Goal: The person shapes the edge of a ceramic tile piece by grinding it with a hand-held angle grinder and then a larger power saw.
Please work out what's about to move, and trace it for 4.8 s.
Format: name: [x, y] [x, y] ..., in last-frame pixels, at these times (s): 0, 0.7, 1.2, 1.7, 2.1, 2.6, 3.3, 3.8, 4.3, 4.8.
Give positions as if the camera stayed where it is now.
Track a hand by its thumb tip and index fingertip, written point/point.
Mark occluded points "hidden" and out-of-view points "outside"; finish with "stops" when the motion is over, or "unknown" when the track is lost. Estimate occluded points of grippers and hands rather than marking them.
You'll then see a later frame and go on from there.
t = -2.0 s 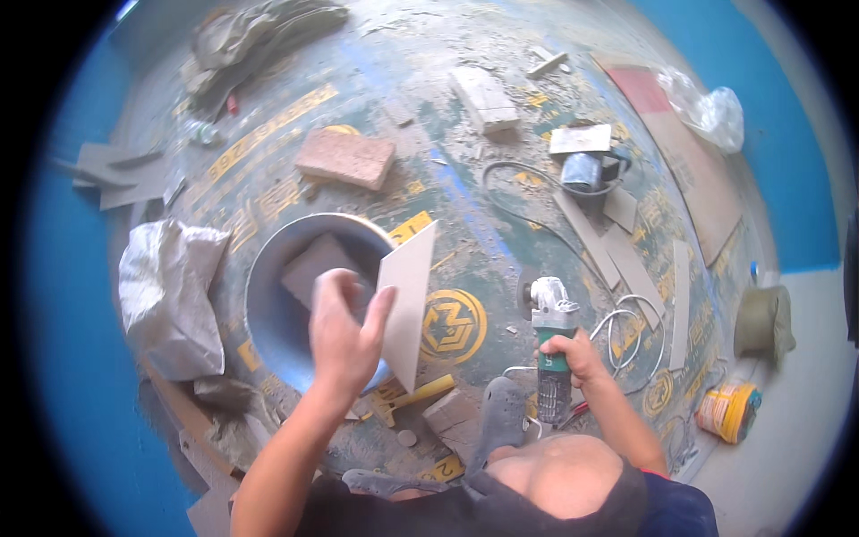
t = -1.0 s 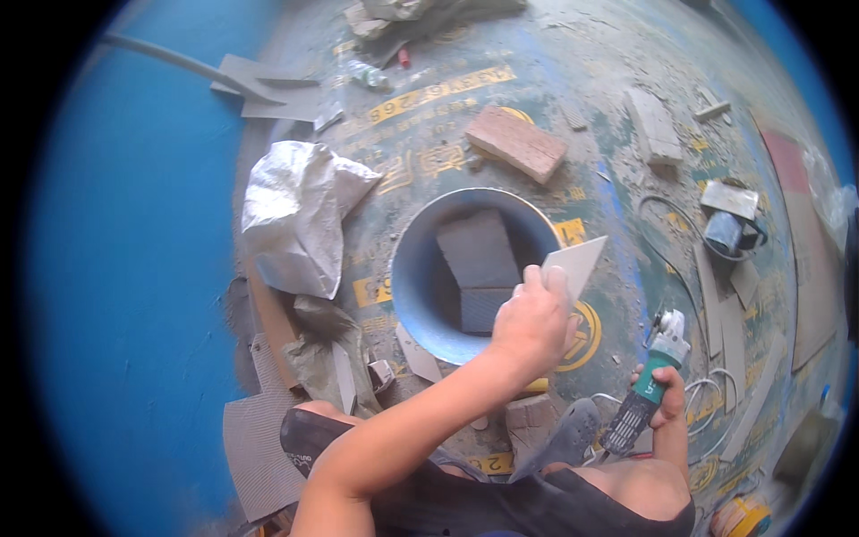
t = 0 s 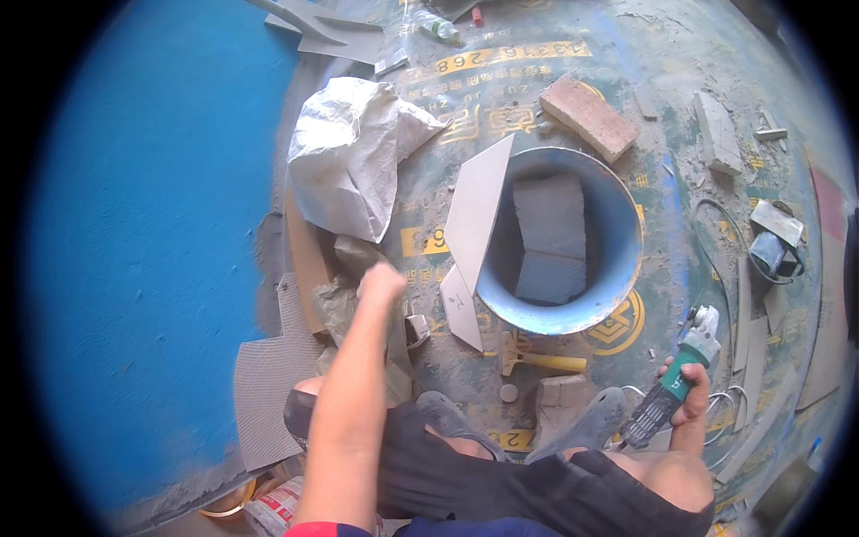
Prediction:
green angle grinder: [680, 372] [682, 372] [684, 380] [663, 374] [651, 351] [651, 344] [652, 332] [643, 358] [636, 364] [656, 364]
beige trapezoid tile piece: hidden [339, 265] [616, 274] [603, 273] stops
left hand: [398, 269]/[381, 270] [338, 266]/[336, 269] [631, 245]/[616, 255] [623, 235]/[626, 253] stops
right hand: [686, 367]/[671, 360] [687, 365]/[671, 357] [686, 383]/[678, 363] [647, 408]/[667, 367] [645, 388]/[655, 340] [649, 379]/[661, 335] [651, 373]/[662, 331] [644, 389]/[653, 345] [636, 395]/[648, 354] [650, 400]/[665, 354]

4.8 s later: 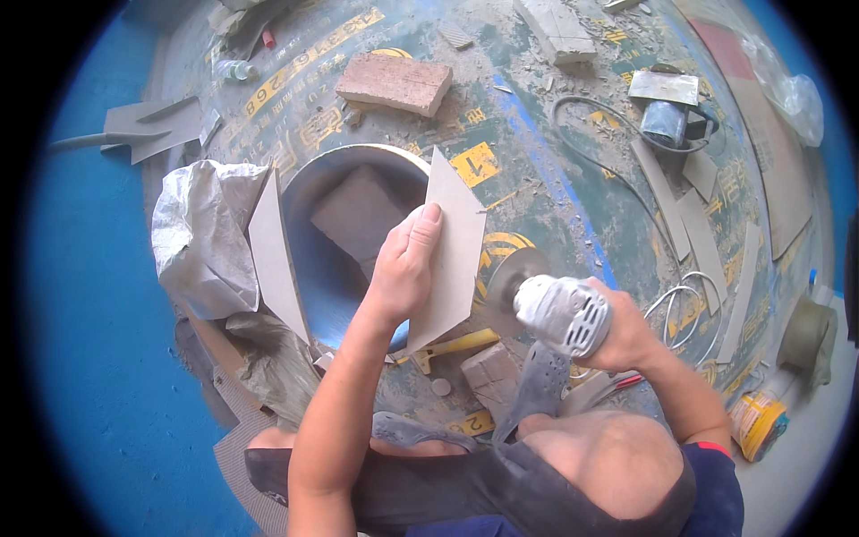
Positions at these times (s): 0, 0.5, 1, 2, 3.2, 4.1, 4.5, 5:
green angle grinder: [561, 314] [541, 295] [535, 318] [540, 325] [579, 270] [547, 327] [550, 327] [538, 350]
beige trapezoid tile piece: [451, 250] [447, 250] [443, 252] [437, 250] [442, 245] [451, 231] stops
left hand: [433, 204]/[463, 219] [429, 206]/[459, 221] [425, 206]/[454, 218] [412, 199]/[454, 223] [413, 191]/[453, 210] [417, 180]/[450, 193] stops
right hand: [571, 354]/[567, 299] [553, 338]/[549, 288] [553, 347]/[543, 295] [549, 364]/[542, 307] [574, 309]/[559, 263] [546, 365]/[551, 313] [547, 368]/[553, 313] [544, 378]/[546, 327]

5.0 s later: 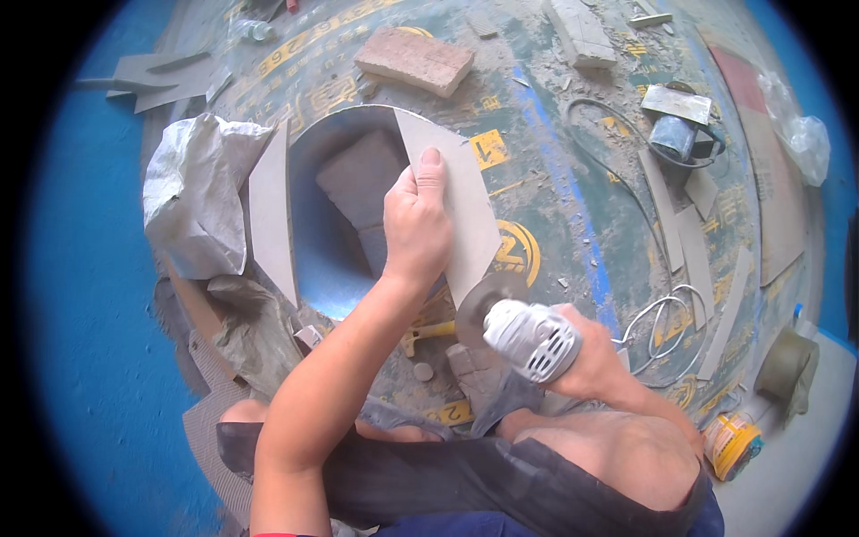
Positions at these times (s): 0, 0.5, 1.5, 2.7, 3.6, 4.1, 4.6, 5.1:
green angle grinder: [532, 338] [529, 335] [575, 317] [562, 314] [560, 301] [571, 285] [630, 301] [611, 297]
beige trapezoid tile piece: [460, 204] [458, 205] [450, 236] [452, 237] [455, 237] [450, 233] [450, 212] [460, 235]
left hand: [432, 150]/[462, 168] [431, 152]/[461, 171] [470, 198]/[449, 216] [479, 201]/[463, 218] [476, 201]/[456, 222] [480, 199]/[456, 220] [477, 313]/[467, 281] [444, 187]/[453, 212]
right hand: [535, 368]/[542, 316] [532, 367]/[537, 308] [571, 360]/[583, 309] [557, 353]/[576, 297] [563, 340]/[578, 286] [568, 328]/[585, 280] [613, 331]/[618, 302] [594, 340]/[604, 298]

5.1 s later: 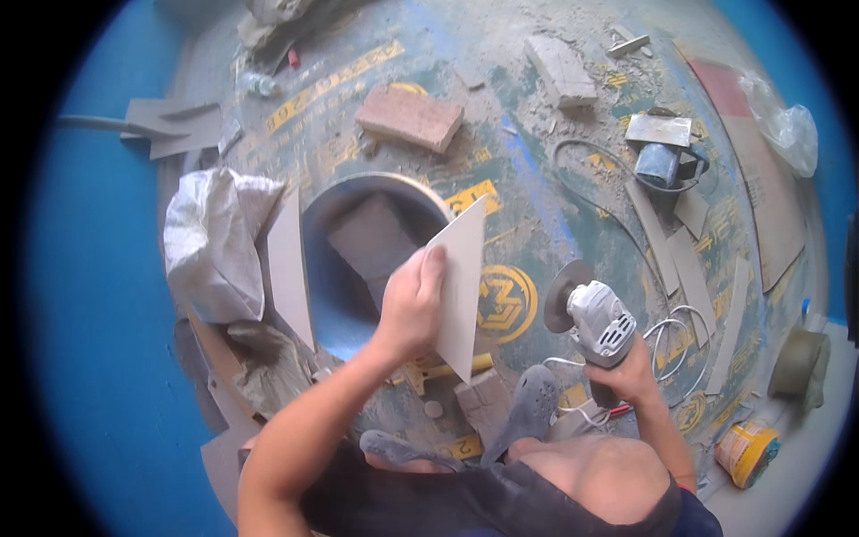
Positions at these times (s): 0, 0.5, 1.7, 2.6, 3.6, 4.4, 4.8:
green angle grinder: [601, 329] [547, 391] [561, 349] [552, 367] [549, 340] [560, 285] [559, 262]
beige trapezoid tile piece: [455, 286] [469, 275] [475, 273] [475, 274] [469, 274] [463, 273] [462, 274]
left hand: [437, 245]/[448, 265] [454, 221]/[474, 254] [457, 217]/[473, 253] [457, 219]/[472, 253] [451, 223]/[470, 247] stops
right hand: [587, 370]/[595, 331] [549, 415]/[550, 362] [561, 392]/[563, 338] [557, 399]/[553, 346] [562, 370]/[562, 321] [570, 335]/[571, 289] [570, 319]/[570, 270]

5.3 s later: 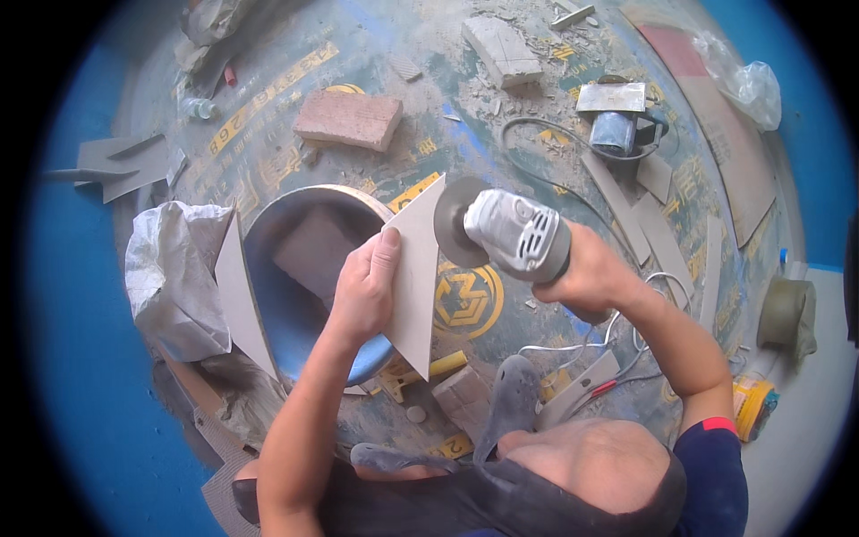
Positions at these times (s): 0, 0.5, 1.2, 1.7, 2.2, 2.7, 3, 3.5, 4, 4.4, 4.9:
green angle grinder: [517, 236] [512, 236] [510, 238] [507, 260] [503, 318] [499, 356] [505, 330] [504, 263] [575, 278] [594, 298] [582, 305]
left hand: [391, 229]/[415, 252] [392, 228]/[414, 249] [390, 228]/[412, 250] [391, 228]/[414, 246] [388, 228]/[411, 249] [390, 226]/[414, 249] [391, 224]/[415, 250] [390, 226]/[413, 249] [374, 233]/[395, 246] [525, 354]/[509, 338] [547, 396]/[543, 365]
right hand: [537, 295]/[529, 244] [536, 287]/[524, 234] [532, 289]/[517, 236] [532, 305]/[520, 248] [528, 348]/[530, 302] [525, 375]/[521, 329] [527, 369]/[524, 321] [524, 312]/[515, 262] [575, 281]/[554, 261] [596, 295]/[571, 283] [586, 293]/[568, 284]

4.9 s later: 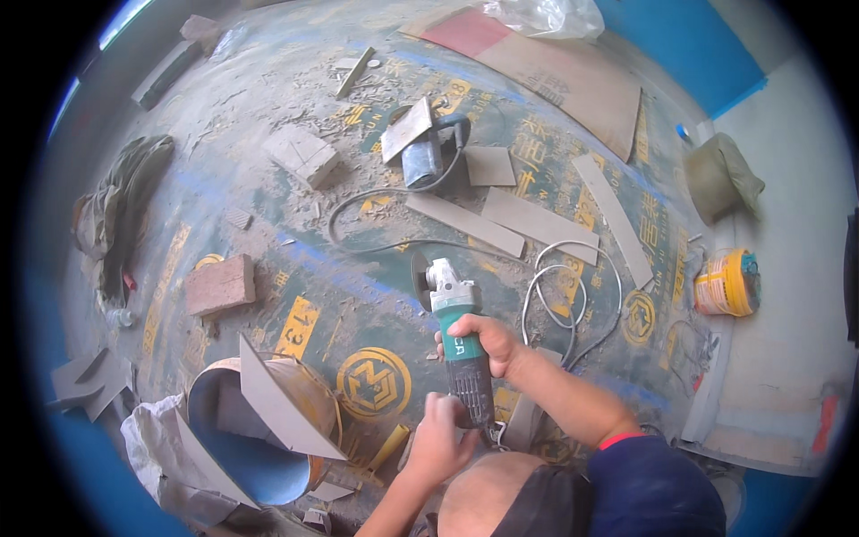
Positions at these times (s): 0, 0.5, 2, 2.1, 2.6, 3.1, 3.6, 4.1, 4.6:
green angle grinder: [460, 338] [455, 339] [477, 278] [517, 283] [634, 345] [630, 342] [619, 356] [598, 379] [598, 379]
beige trapezoid tile piece: [279, 405] [279, 405] [269, 407] [267, 400] [261, 405] [262, 401] [287, 409] [300, 398] [302, 393]
blue-handled power saw: [421, 146] [421, 146] [421, 146] [421, 146] [421, 146] [421, 146] [421, 146] [417, 139] [269, 277]
left hand: [480, 428]/[457, 407] [490, 433]/[498, 406] [270, 387]/[230, 374] [270, 386]/[230, 374] [263, 385]/[227, 375] [272, 388]/[231, 376] [265, 392]/[258, 389] [265, 386]/[286, 383] [262, 372]/[282, 380]
right hand: [453, 328]/[441, 327] [465, 354]/[430, 342] [486, 318]/[500, 297] [516, 325]/[528, 310] [613, 355]/[624, 364] [615, 361]/[624, 377] [510, 139]/[499, 162] [461, 102]/[454, 109] [381, 178]/[375, 181]

